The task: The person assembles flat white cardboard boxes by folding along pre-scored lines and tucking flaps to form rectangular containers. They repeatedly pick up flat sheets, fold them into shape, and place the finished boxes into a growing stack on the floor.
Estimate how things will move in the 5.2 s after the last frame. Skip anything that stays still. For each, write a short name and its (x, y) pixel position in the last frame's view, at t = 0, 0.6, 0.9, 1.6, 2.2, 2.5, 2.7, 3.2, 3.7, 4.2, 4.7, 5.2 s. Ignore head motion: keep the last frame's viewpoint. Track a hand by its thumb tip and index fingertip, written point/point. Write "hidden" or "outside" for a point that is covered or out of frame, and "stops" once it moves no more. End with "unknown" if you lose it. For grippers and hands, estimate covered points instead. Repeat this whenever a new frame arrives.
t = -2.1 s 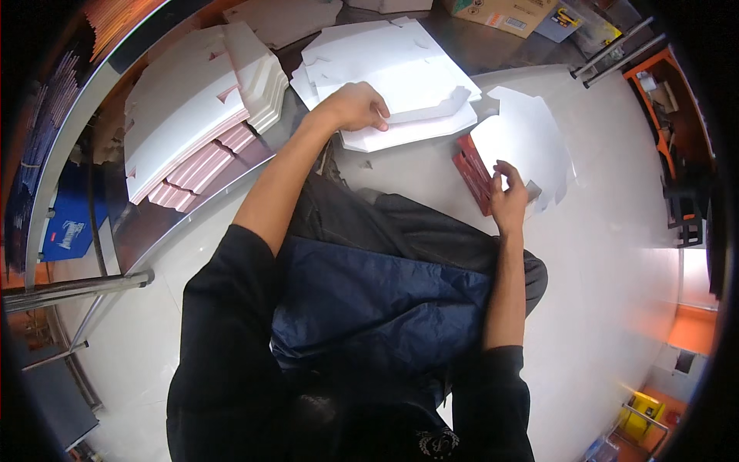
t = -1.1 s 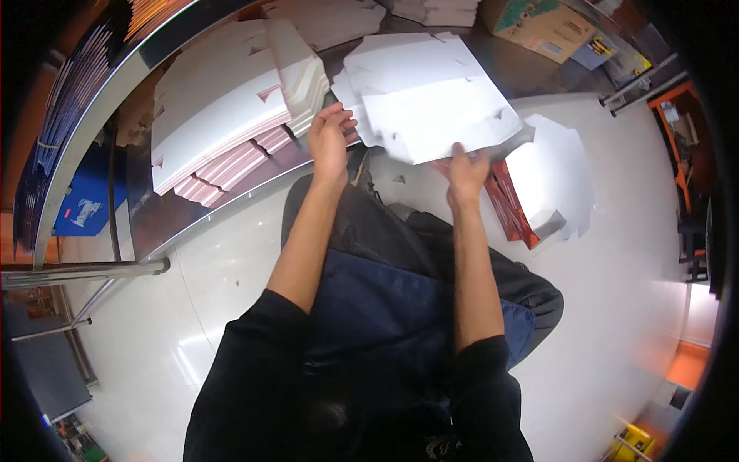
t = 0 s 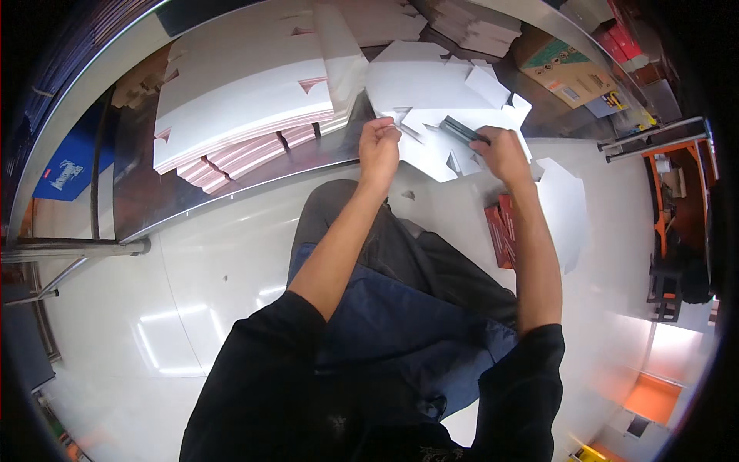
red, green and white cardboard box: (448, 106) (463, 126) (376, 248) (388, 261) (464, 267) (555, 264) (525, 281) (497, 266) (493, 315) (478, 333) (484, 293) (475, 275)
left hand: (395, 131)/(391, 120) (455, 207)/(479, 180) (412, 332)/(416, 323) (430, 320)/(432, 312) (505, 301)/(503, 294) (544, 288)/(543, 284) (545, 313)/(544, 300) (534, 348)/(544, 341) (448, 378)/(462, 367) (546, 338)/(535, 310) (540, 297)/(546, 283) (515, 320)/(522, 304)
right hand: (477, 140)/(477, 135) (506, 197)/(499, 180) (473, 340)/(491, 315) (460, 328)/(464, 323) (470, 349)/(512, 340) (515, 361)/(541, 329) (533, 358)/(563, 328) (531, 344)/(558, 324) (581, 330)/(586, 298) (508, 386)/(548, 326) (545, 385)/(557, 364) (499, 331)/(534, 306)

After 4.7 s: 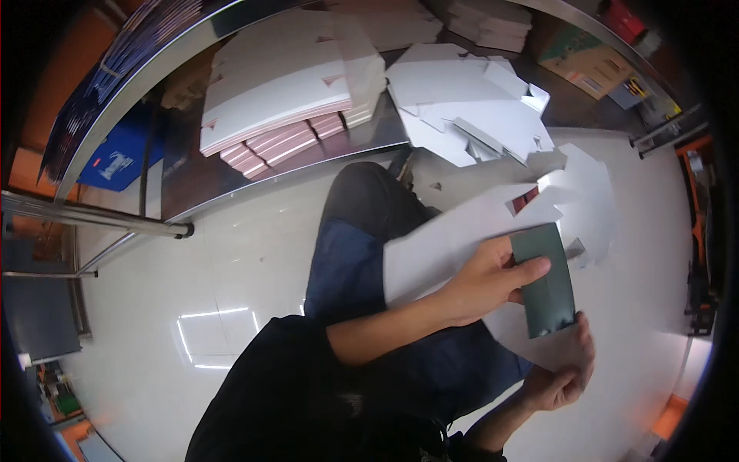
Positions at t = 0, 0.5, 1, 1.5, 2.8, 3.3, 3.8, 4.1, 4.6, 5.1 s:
red, green and white cardboard box: (491, 260) (490, 244) (555, 276) (548, 267) (525, 243) (513, 242) (525, 246) (577, 233) (572, 208) (581, 213)
left hand: (548, 260)/(557, 251) (527, 291)/(536, 278) (511, 321)/(533, 304) (511, 299)/(531, 269) (511, 276)/(525, 263) (500, 275)/(514, 267) (512, 331)/(526, 328) (502, 267)/(519, 251) (447, 179)/(450, 163) (458, 188)/(463, 174)
right hand: (561, 368)/(573, 341) (513, 308)/(548, 279) (540, 330)/(549, 314) (523, 311)/(537, 306) (531, 286)/(535, 272) (507, 288)/(512, 279) (526, 308)/(525, 292) (589, 274)/(584, 264) (565, 246)/(574, 243) (565, 243)/(578, 239)

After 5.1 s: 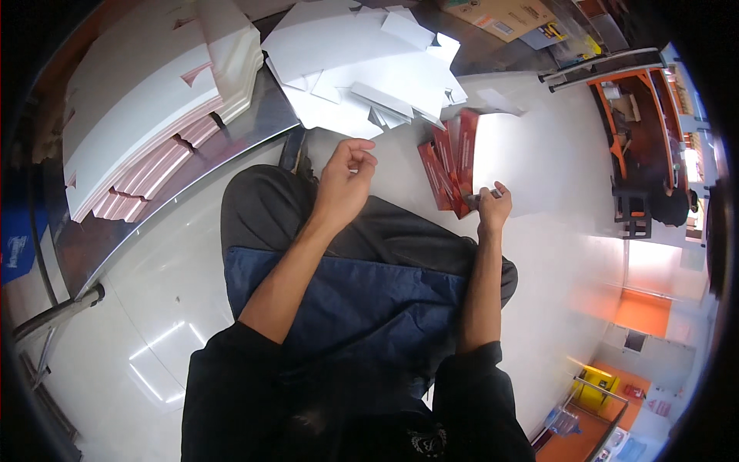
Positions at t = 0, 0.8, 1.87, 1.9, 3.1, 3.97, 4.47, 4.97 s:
red, green and white cardboard box: hidden (403, 139) (374, 252) (375, 254) (378, 254) (458, 229) (426, 216) (414, 261)
left hand: (368, 165)/(371, 147) (367, 164)/(369, 153) (389, 309)/(393, 293) (392, 310)/(388, 299) (414, 285)/(413, 285) (475, 242)/(475, 219) (464, 296)/(488, 280) (437, 276)/(438, 254)
right hand: (487, 189)/(500, 183) (430, 122)/(425, 109) (467, 304)/(478, 288) (459, 312)/(470, 293) (436, 301)/(444, 291) (460, 288)/(480, 253) (504, 291)/(517, 263) (487, 316)/(474, 295)

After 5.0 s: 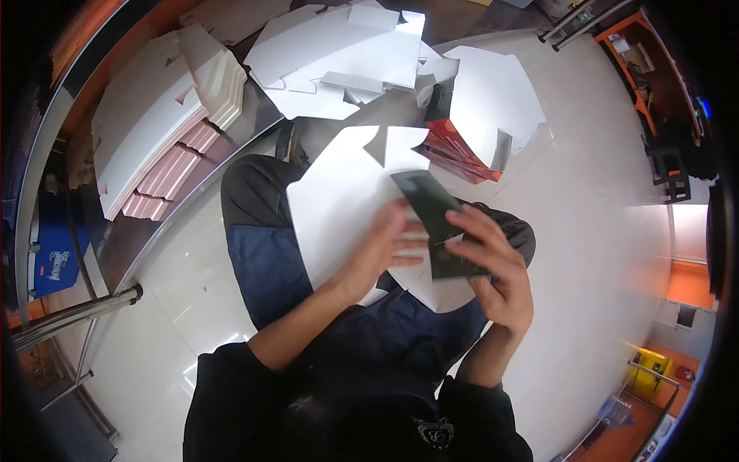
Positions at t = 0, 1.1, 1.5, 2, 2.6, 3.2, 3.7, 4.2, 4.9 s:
stack of folded red boxes: (454, 165) (454, 165) (454, 165) (454, 165) (454, 165) (454, 165) (449, 144) (467, 132) (482, 154)
red, green and white cardboard box: (485, 110) (485, 110) (485, 110) (485, 110) (485, 110) (485, 110) (446, 131) (473, 119) (485, 140)
red, green and white cardboard box: (387, 214) (459, 189) (437, 202) (431, 202) (543, 137) (497, 112) (493, 107) (523, 102) (516, 113)
red, green and white cardboard box: hidden hidden hidden hidden hidden (345, 53) (350, 47) (351, 38) (353, 206)
left hand: (414, 228)/(424, 210) (448, 260)/(455, 223) (429, 237)/(434, 199) (425, 224)/(437, 185) (455, 239)/(470, 211) (360, 125)/(364, 106) (342, 88)/(348, 80) (337, 42)/(338, 33) (382, 240)/(385, 244)
right hand: (480, 269)/(455, 242) (512, 241)/(504, 218) (457, 263)/(464, 224) (449, 262)/(455, 230) (569, 180)/(570, 160) (529, 140)/(542, 130) (461, 153)/(447, 128) (481, 132)/(491, 105) (445, 257)/(448, 244)

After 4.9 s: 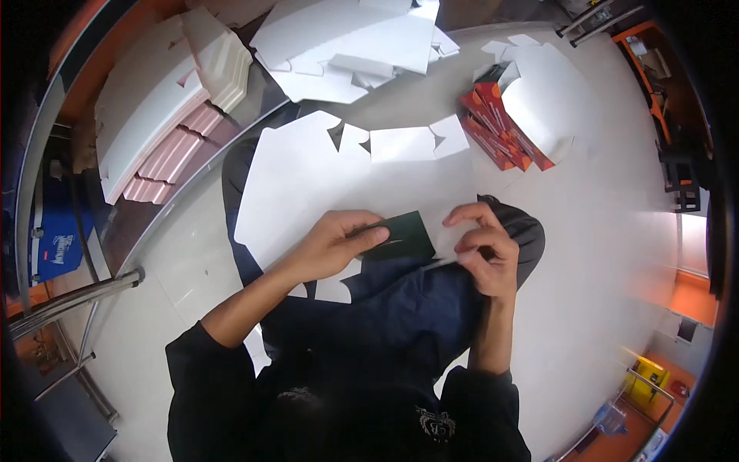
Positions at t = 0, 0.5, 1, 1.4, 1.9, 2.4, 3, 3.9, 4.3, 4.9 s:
red, green and white cardboard box: (352, 196) (333, 204) (451, 144) (411, 155) (402, 152) (401, 146) (395, 144) (410, 217) (396, 155) (466, 178)
left hand: (385, 232)/(388, 235) (397, 225)/(402, 228) (437, 132)/(440, 114) (428, 165)/(432, 143) (431, 174)/(443, 169) (423, 159)/(442, 146) (435, 183)/(456, 180) (468, 200)/(471, 176) (464, 194)/(474, 174) (456, 237)/(474, 210)
right hand: (449, 252)/(453, 239) (429, 232)/(429, 209) (430, 237)/(478, 204) (437, 234)/(463, 182) (448, 226)/(464, 177) (450, 224)/(454, 178) (455, 201)/(470, 156) (521, 304)/(505, 260) (475, 257)/(482, 214) (516, 247)/(503, 217)

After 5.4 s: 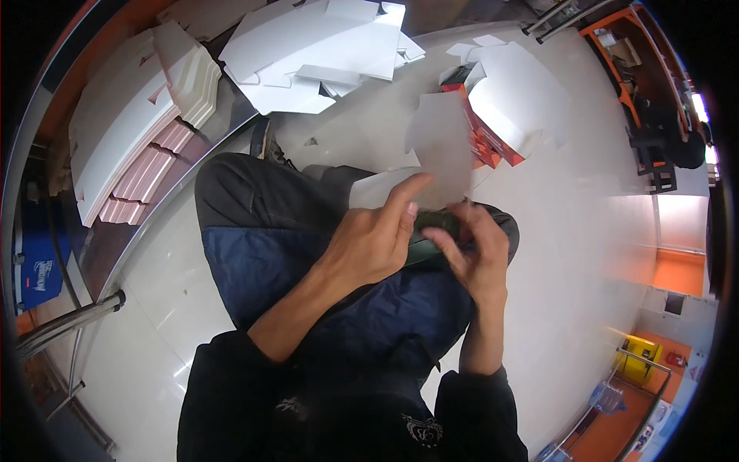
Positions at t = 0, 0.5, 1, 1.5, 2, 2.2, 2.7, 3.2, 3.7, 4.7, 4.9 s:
red, green and white cardboard box: (427, 179) (422, 172) (542, 94) (516, 88) stops
red, green and white cardboard box: hidden hidden (321, 45) (323, 42) (324, 39) (324, 36) (351, 23) (354, 207) (333, 208) (406, 198) (394, 194)
left hand: (408, 207)/(417, 179) (402, 210)/(416, 189) (411, 149)/(426, 127) (303, 80)/(327, 73) (310, 77)/(319, 70) (313, 72)/(317, 65) (318, 20)/(319, 11) (361, 253)/(363, 255) (374, 253)/(380, 255) (412, 207)/(414, 199) (424, 238)/(427, 229)
right hand: (430, 233)/(454, 207) (431, 243)/(446, 211) (564, 161)/(579, 150) (553, 147)/(554, 141) (543, 157)/(553, 150) (538, 158)/(550, 153) (538, 166)/(559, 160) (426, 276)/(435, 263) (394, 267)/(395, 234) (412, 290)/(428, 229) (417, 264)/(449, 212)

